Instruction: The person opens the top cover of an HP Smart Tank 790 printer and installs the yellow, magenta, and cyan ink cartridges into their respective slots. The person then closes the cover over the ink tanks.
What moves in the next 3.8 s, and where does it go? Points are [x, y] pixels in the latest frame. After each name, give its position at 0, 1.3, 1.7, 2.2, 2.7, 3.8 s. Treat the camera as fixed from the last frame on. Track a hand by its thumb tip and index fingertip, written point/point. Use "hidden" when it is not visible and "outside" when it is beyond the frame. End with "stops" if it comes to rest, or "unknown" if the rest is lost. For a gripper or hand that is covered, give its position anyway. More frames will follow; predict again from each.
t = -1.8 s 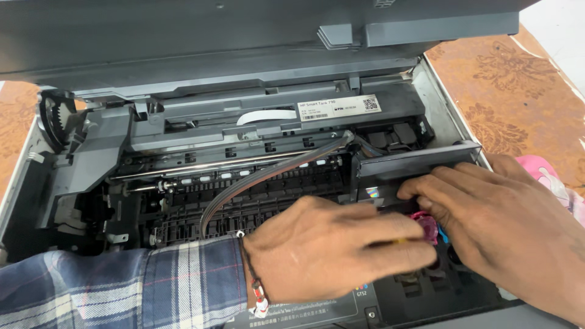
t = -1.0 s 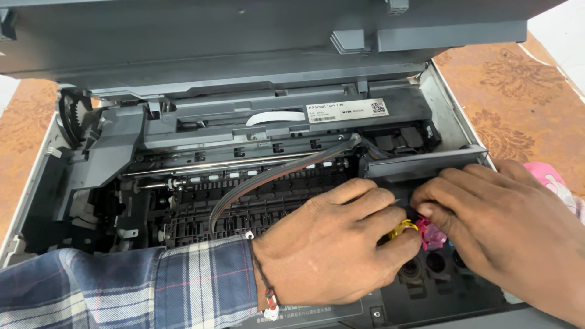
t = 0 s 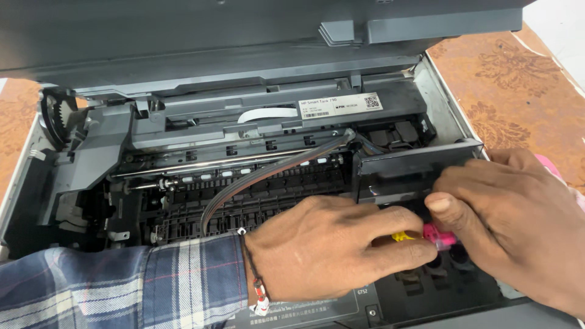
yellow ink tank cap: [402, 237] [396, 223] [407, 227] [401, 240] [395, 227] [396, 226]
magenta ink tank cap: [440, 238] [431, 228] [425, 225] stops
left hand: [380, 261]/[420, 249] [383, 256]/[416, 222] [393, 262]/[421, 246] [376, 250]/[400, 220] [378, 250]/[424, 232] [379, 258]/[403, 226]
right hand: [430, 202]/[443, 214] [423, 200]/[437, 199] [421, 207]/[426, 204] [420, 202]/[427, 194] [416, 204]/[430, 200] [413, 202]/[430, 196]

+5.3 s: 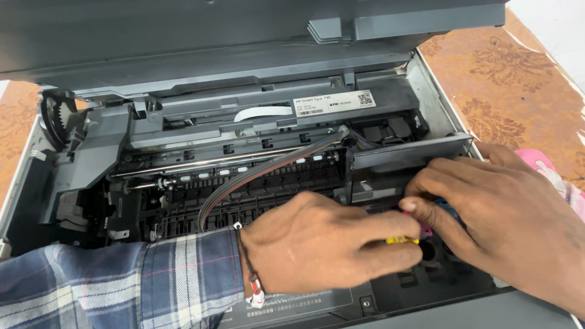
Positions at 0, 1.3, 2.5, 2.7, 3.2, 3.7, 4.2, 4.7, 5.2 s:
yellow ink tank cap: [401, 240] [390, 219] [395, 236] [395, 236] [394, 230] [393, 225] [398, 232] [395, 232] [405, 249]
magenta ink tank cap: [420, 225] [420, 219] [419, 225] [419, 225] [422, 214] [429, 229] [419, 224] [427, 226] [432, 235]
cyan ink tank cap: [447, 209] [439, 228] [435, 224] [439, 221] [439, 226] [439, 227] [439, 229] [468, 216] [454, 222]
left hand: [373, 256]/[412, 248] [371, 239]/[417, 227] [375, 247]/[411, 202] [377, 245]/[420, 196] [378, 243]/[435, 226] [373, 248]/[407, 230] [373, 244]/[396, 214] [378, 253]/[422, 243] [389, 284]/[443, 281]
right hand: [414, 209]/[421, 202] [413, 201]/[421, 198] [426, 200]/[417, 181] [422, 191]/[421, 180] [411, 196]/[421, 194] [417, 192]/[439, 203] [412, 199]/[423, 195] [409, 201]/[435, 204] [416, 209]/[439, 218]

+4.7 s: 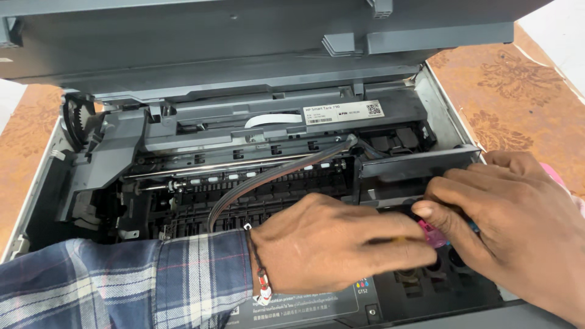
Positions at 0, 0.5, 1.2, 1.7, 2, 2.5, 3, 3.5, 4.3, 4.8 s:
yellow ink tank cap: [400, 239] [411, 257] [395, 234] [394, 231] [389, 223] [394, 232] [413, 253] [392, 224] [411, 247] [395, 227]
magenta ink tank cap: [432, 234] [438, 243] [425, 230] [428, 228] [434, 234] [422, 222] [427, 233] [424, 231] [421, 232] [420, 222]
cyan ink tank cap: [473, 226] [460, 231] [442, 237] [447, 235] [451, 238] [436, 223] [467, 225] [453, 216] [451, 217] [441, 228]
left hand: [383, 259]/[427, 251] [394, 291]/[447, 288] [379, 260]/[417, 240] [381, 268]/[429, 232] [388, 258]/[412, 219] [382, 248]/[434, 230] [390, 269]/[447, 265] [383, 262]/[395, 230] [393, 272]/[453, 288] [387, 270]/[425, 234]
right hand: [415, 209]/[441, 213] [421, 218]/[445, 227] [417, 212]/[421, 191] [421, 200]/[435, 205] [422, 202]/[439, 204] [423, 203]/[419, 194] [416, 217]/[439, 214] [414, 216]/[418, 198] [415, 220]/[421, 206] [424, 204]/[426, 191]

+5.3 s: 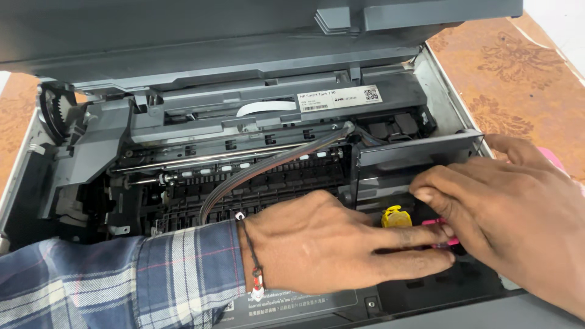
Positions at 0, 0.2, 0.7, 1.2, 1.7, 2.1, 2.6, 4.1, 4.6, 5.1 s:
yellow ink tank cap: [397, 218] [397, 218] [404, 231] [398, 219] [408, 227] [402, 222] [426, 261] [409, 231] [407, 240] [403, 245]
magenta ink tank cap: [441, 232] [434, 233] [424, 222] [424, 220] [427, 221] [421, 218] [429, 226] [432, 227] [431, 231] [428, 233]
left hand: [367, 257]/[446, 254] [383, 272]/[428, 267] [385, 246]/[421, 224] [381, 245]/[421, 219] [381, 242]/[423, 233] [387, 249]/[430, 227] [388, 269]/[438, 271] [366, 245]/[420, 247] [388, 243]/[423, 234] [379, 251]/[412, 237]
right hand: [429, 204]/[425, 189] [418, 216]/[412, 191] [422, 207]/[425, 201] [426, 208]/[418, 193] [428, 212]/[421, 199] [429, 213]/[419, 197] [432, 213]/[420, 194] [458, 220]/[417, 199] [445, 204]/[415, 190] [431, 215]/[422, 199]

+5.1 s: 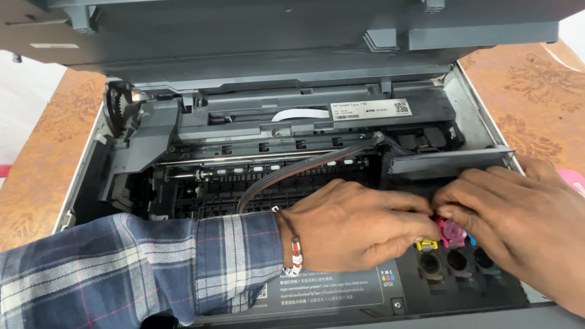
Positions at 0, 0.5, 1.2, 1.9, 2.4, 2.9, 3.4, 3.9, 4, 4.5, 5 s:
yellow ink tank cap: [426, 244] [446, 249] [427, 240] [423, 225] [426, 239] [426, 239] [426, 239] [425, 236] [424, 236] [426, 224] [439, 248]
left hand: [404, 246]/[437, 235] [393, 259]/[443, 263] [414, 250]/[437, 232] [401, 253]/[443, 236] [411, 250]/[440, 225] [409, 254]/[458, 245] [406, 246]/[439, 222] [405, 247]/[438, 212] [407, 246]/[440, 212] [401, 254]/[446, 240] [421, 280]/[461, 286]
right hand: [453, 219]/[445, 204] [447, 211]/[445, 203] [445, 210]/[443, 204] [448, 210]/[441, 202] [445, 211]/[438, 200] [451, 210]/[443, 202] [458, 198]/[445, 185] [446, 210]/[451, 201] [444, 208]/[459, 205] [444, 216]/[445, 204] [449, 216]/[442, 203]

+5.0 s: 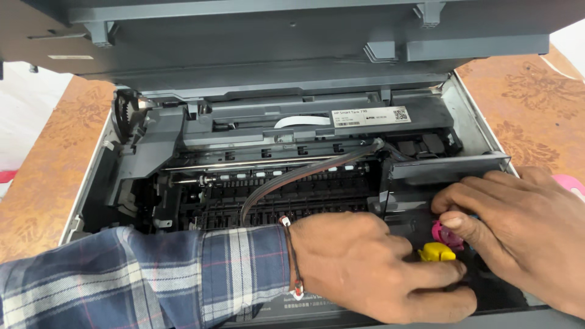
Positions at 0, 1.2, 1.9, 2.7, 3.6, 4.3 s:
yellow ink tank cap: [437, 253] [426, 247] [439, 252] [424, 249] [422, 232] [424, 245]
magenta ink tank cap: [447, 235] [448, 242] [433, 233] [447, 242] [448, 240] [451, 239]
cyan ink tank cap: hidden [468, 248] [469, 223] [474, 224] [473, 228] hidden
left hand: [420, 286]/[460, 292] [411, 261]/[438, 233] [398, 263]/[464, 272] [409, 254]/[438, 240] [400, 253]/[442, 247] [401, 246]/[436, 223]
right hand: [447, 221]/[440, 208] [442, 220]/[443, 210] [435, 228]/[445, 216] [438, 221]/[446, 209] [438, 217]/[444, 207] [450, 215]/[460, 213]

